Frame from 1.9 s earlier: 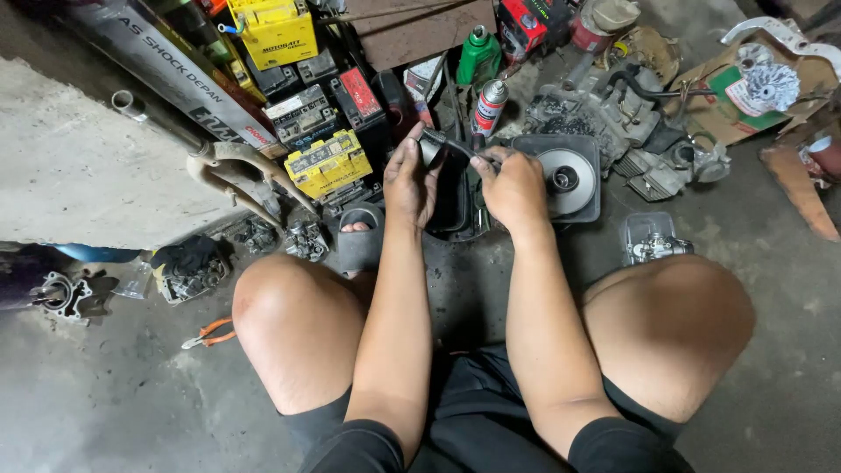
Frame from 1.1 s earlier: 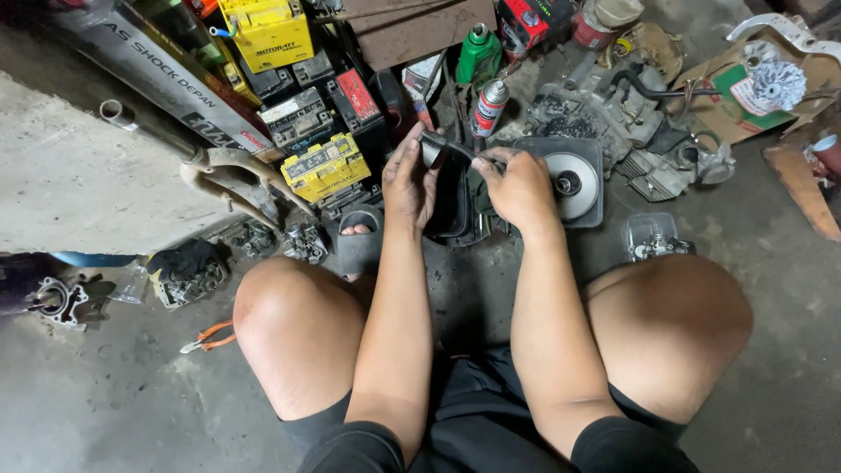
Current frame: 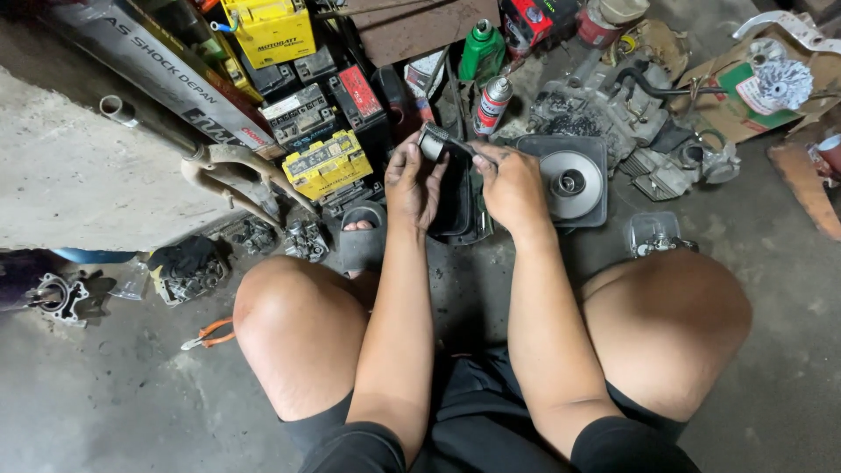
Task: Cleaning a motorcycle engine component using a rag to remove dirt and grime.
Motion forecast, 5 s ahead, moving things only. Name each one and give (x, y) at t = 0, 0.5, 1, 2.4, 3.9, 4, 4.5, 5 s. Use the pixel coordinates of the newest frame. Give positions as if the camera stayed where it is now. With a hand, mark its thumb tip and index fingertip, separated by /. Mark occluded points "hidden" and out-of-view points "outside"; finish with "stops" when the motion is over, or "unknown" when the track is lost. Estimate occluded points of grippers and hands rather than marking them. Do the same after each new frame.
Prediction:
cylindrical metal sleeve cup: (431, 145) (435, 146) (435, 148) (429, 145) (428, 163) (428, 163) (438, 155) (439, 150)
left hand: (411, 146)/(417, 136) (413, 149)/(417, 147) (419, 147)/(421, 158) (417, 147)/(414, 129) (403, 147)/(414, 138) (405, 149)/(414, 138) (419, 150)/(424, 139) (419, 150)/(424, 140)
right hand: (478, 159)/(470, 152) (487, 160)/(476, 150) (484, 160)/(475, 152) (490, 164)/(487, 157) (474, 173)/(472, 167) (473, 173)/(472, 167) (479, 168)/(477, 164) (480, 165)/(475, 158)

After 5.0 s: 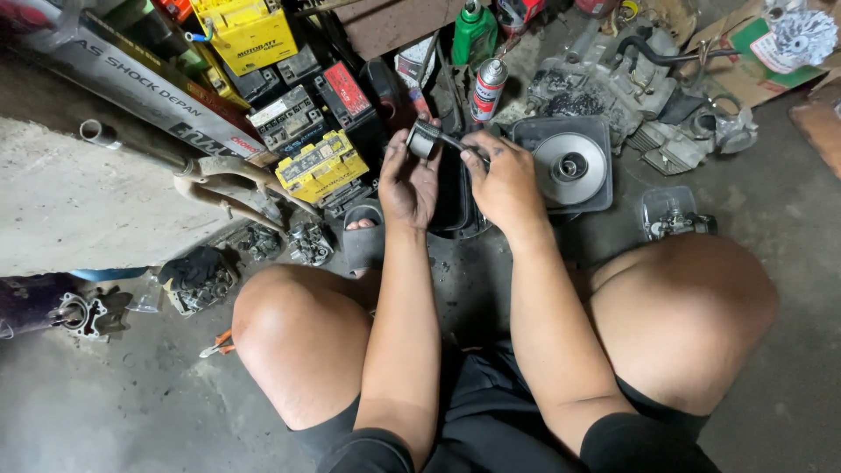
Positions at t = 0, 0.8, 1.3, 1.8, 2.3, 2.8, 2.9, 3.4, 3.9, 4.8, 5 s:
cylindrical metal sleeve cup: (422, 141) (420, 141) (421, 160) (426, 159) (423, 142) (422, 145) (422, 144) (420, 138) (428, 138) stops
left hand: (401, 143)/(405, 131) (395, 143)/(401, 131) (389, 147)/(394, 125) (405, 133)/(414, 130) (394, 141)/(411, 121) (410, 144)/(414, 125) stops
right hand: (465, 154)/(459, 147) (469, 149)/(462, 144) (471, 153)/(463, 147) (474, 154)/(466, 148) (473, 152)/(466, 146) (473, 156)/(461, 150) (470, 155)/(460, 149) (481, 151)/(474, 147) stops

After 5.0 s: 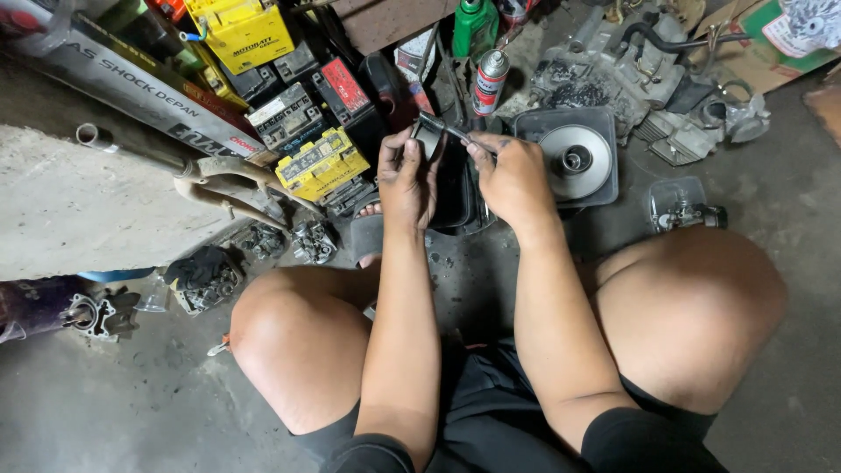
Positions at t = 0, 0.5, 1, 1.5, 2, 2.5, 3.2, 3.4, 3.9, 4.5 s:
cylindrical metal sleeve cup: (426, 137) (421, 136) (421, 135) (420, 132) (423, 134) (420, 132) (407, 130) (411, 131) (396, 157) (389, 148)
dirty toothbrush: (461, 135) (461, 138) (459, 136) (462, 134) (464, 134) (471, 132) (466, 136) (469, 130) (464, 135) (441, 163)
left hand: (412, 142)/(409, 137) (403, 138)/(406, 131) (413, 138)/(408, 130) (406, 137)/(405, 125) (412, 139)/(409, 126) (419, 139)/(396, 115) (390, 136)/(387, 118) (386, 137)/(393, 114) (346, 146)/(389, 124) (346, 143)/(374, 122)
right hand: (476, 148)/(468, 144) (475, 150)/(467, 145) (472, 149)/(464, 143) (476, 143)/(469, 139) (478, 145)/(471, 141) (483, 140)/(476, 136) (477, 145)/(471, 138) (480, 140)/(473, 133) (473, 143)/(476, 136) (458, 177)/(459, 166)

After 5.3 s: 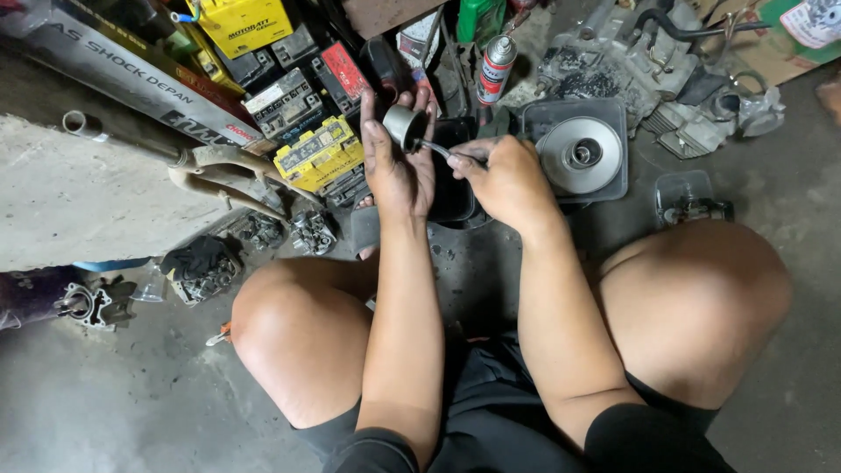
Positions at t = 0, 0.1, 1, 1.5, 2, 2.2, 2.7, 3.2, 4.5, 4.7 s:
dirty toothbrush: (444, 152) (447, 145) (460, 128) (446, 153) (451, 146) (457, 134) (457, 140) (450, 146) (456, 147) (443, 160)
left hand: (369, 128)/(369, 91) (366, 125)/(363, 98) (382, 111)/(380, 116) (379, 116)/(378, 105) (382, 123)/(386, 108) (387, 115)/(392, 113) (411, 121)/(405, 101) (400, 119)/(403, 104) (387, 106)/(395, 130) (384, 108)/(391, 134)
right hand: (463, 165)/(458, 159) (464, 158)/(457, 150) (468, 141)/(470, 133) (457, 161)/(455, 163) (464, 157)/(460, 152) (463, 145)/(467, 136) (466, 148)/(468, 143) (462, 157)/(458, 151) (459, 156)/(464, 145) (457, 170)/(458, 162)

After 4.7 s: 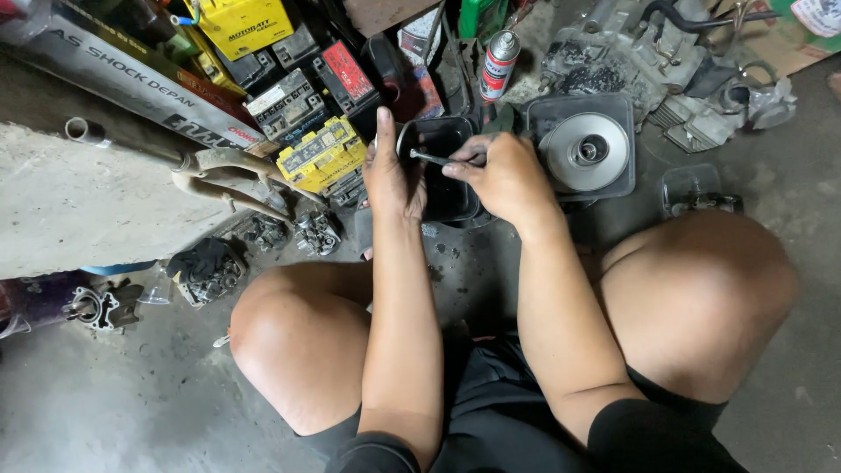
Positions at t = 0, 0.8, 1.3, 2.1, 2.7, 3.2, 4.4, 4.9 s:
cylindrical metal sleeve cup: (406, 143) (405, 143) (390, 133) (380, 139) (419, 136) (412, 140) (408, 129) (413, 132)
dirty toothbrush: (440, 160) (447, 143) (452, 163) (455, 127) (457, 139) (445, 164) (454, 145) (448, 159)
left hand: (379, 109)/(387, 135) (380, 107)/(390, 137) (361, 119)/(384, 133) (334, 116)/(381, 124) (387, 98)/(407, 124) (379, 113)/(399, 117) (393, 116)/(409, 111) (393, 114)/(410, 113)
right hand: (454, 171)/(455, 162) (456, 154)/(470, 140) (464, 172)/(467, 168) (471, 138)/(473, 147) (461, 147)/(465, 138) (450, 171)/(453, 176) (467, 153)/(471, 151) (459, 170)/(466, 173)

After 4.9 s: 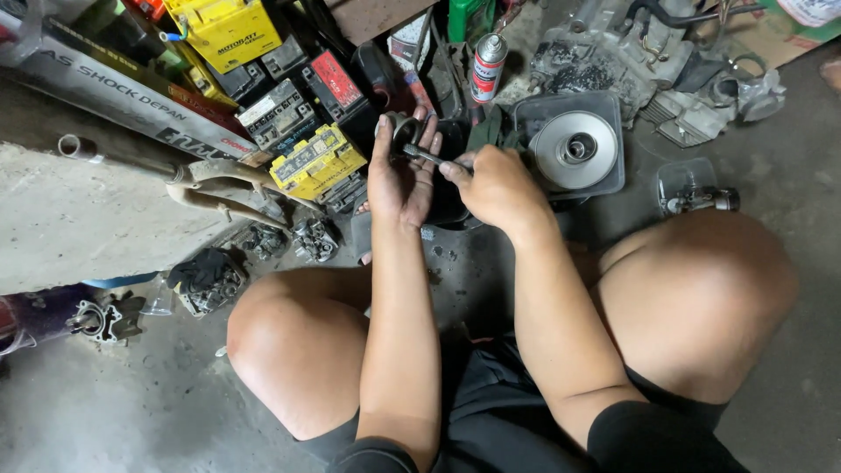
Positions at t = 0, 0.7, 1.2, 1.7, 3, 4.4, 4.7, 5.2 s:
cylindrical metal sleeve cup: (402, 134) (415, 128) (391, 130) (392, 140) (387, 139) (384, 150) (387, 146) (406, 136)
dirty toothbrush: (438, 160) (454, 176) (455, 157) (434, 141) (441, 158) (443, 215) (436, 226) (436, 223)
left hand: (381, 117)/(399, 115) (446, 131)/(402, 102) (367, 129)/(380, 100) (338, 131)/(379, 99) (340, 131)/(367, 112) (337, 135)/(372, 125) (348, 129)/(374, 124) (380, 139)/(389, 97)
right hand: (449, 171)/(457, 174) (472, 185)/(472, 176) (466, 164)/(460, 161) (457, 150)/(443, 141) (461, 158)/(448, 149) (450, 198)/(446, 195) (450, 198)/(445, 196) (484, 161)/(497, 165)

